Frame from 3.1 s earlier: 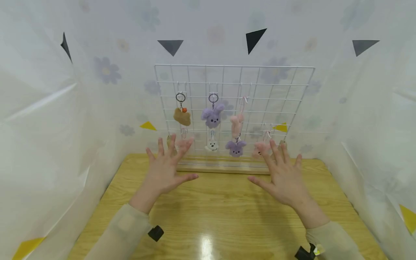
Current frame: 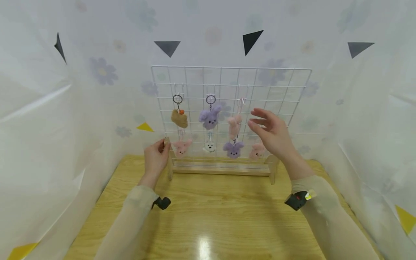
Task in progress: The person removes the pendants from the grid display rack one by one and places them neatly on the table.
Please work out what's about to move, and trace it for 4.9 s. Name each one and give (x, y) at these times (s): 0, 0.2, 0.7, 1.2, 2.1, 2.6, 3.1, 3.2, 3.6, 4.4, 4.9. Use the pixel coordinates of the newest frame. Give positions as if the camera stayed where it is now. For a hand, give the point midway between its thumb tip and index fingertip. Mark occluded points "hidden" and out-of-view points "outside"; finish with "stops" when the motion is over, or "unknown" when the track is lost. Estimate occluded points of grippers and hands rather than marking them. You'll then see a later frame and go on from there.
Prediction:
right hand: (253, 117) (252, 115) (251, 117) (249, 114) (243, 110) (242, 107) (242, 104) stops

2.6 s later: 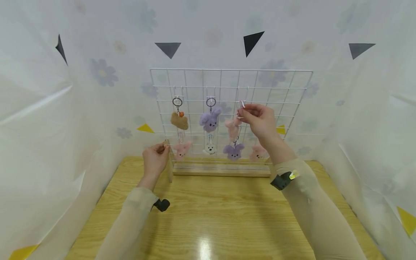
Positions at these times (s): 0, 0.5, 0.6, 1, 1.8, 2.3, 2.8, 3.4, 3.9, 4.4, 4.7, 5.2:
pink plush bunny keychain: (233, 129) (234, 129) (234, 128) (237, 130) (240, 129) (240, 130) (241, 131) (244, 135) (251, 142) (257, 151) (261, 155) (265, 169)
right hand: (242, 109) (243, 106) (243, 106) (244, 105) (245, 104) (245, 106) (246, 106) (250, 109) (258, 117) (264, 128) (269, 135) (273, 151)

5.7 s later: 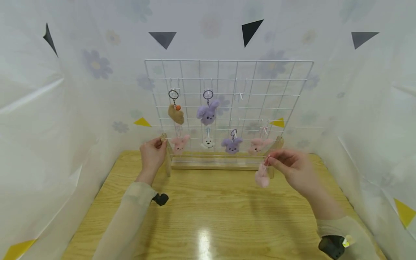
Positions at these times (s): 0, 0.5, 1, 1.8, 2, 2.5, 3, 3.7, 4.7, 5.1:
pink plush bunny keychain: (262, 177) (262, 190) (261, 200) (262, 203) (259, 204) (259, 205) (259, 202) (260, 199) (264, 198) (264, 198)
right hand: (270, 161) (269, 176) (268, 187) (268, 192) (267, 191) (269, 192) (271, 190) (267, 182) (263, 177) (263, 176)

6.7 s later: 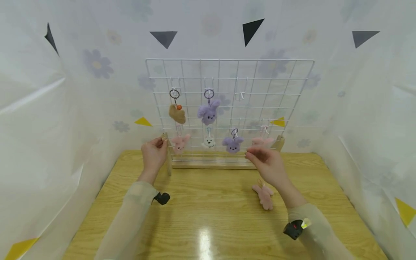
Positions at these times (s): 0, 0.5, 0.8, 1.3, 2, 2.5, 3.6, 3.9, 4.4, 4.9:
right hand: (248, 155) (241, 140) (237, 133) (233, 121) (226, 109) (220, 105) (215, 94) stops

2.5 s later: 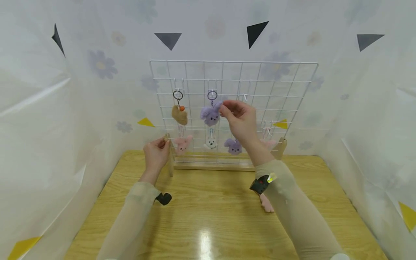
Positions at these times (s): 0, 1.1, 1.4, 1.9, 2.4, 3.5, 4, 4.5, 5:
purple plush bunny keychain: (211, 115) (210, 116) (210, 115) (210, 116) (210, 116) (212, 122) (215, 131) (220, 143) (226, 158)
right hand: (223, 106) (218, 95) (216, 95) (215, 97) (215, 96) (217, 101) (220, 112) (226, 125) (233, 142)

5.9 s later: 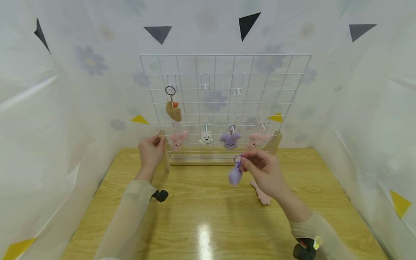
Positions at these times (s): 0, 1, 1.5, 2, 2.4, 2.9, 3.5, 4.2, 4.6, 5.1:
purple plush bunny keychain: (235, 176) (242, 192) (244, 199) (243, 202) (242, 197) (240, 192) stops
right hand: (243, 161) (250, 180) (251, 188) (251, 191) (249, 184) (245, 177) (243, 174) (242, 173) (240, 169) (229, 159)

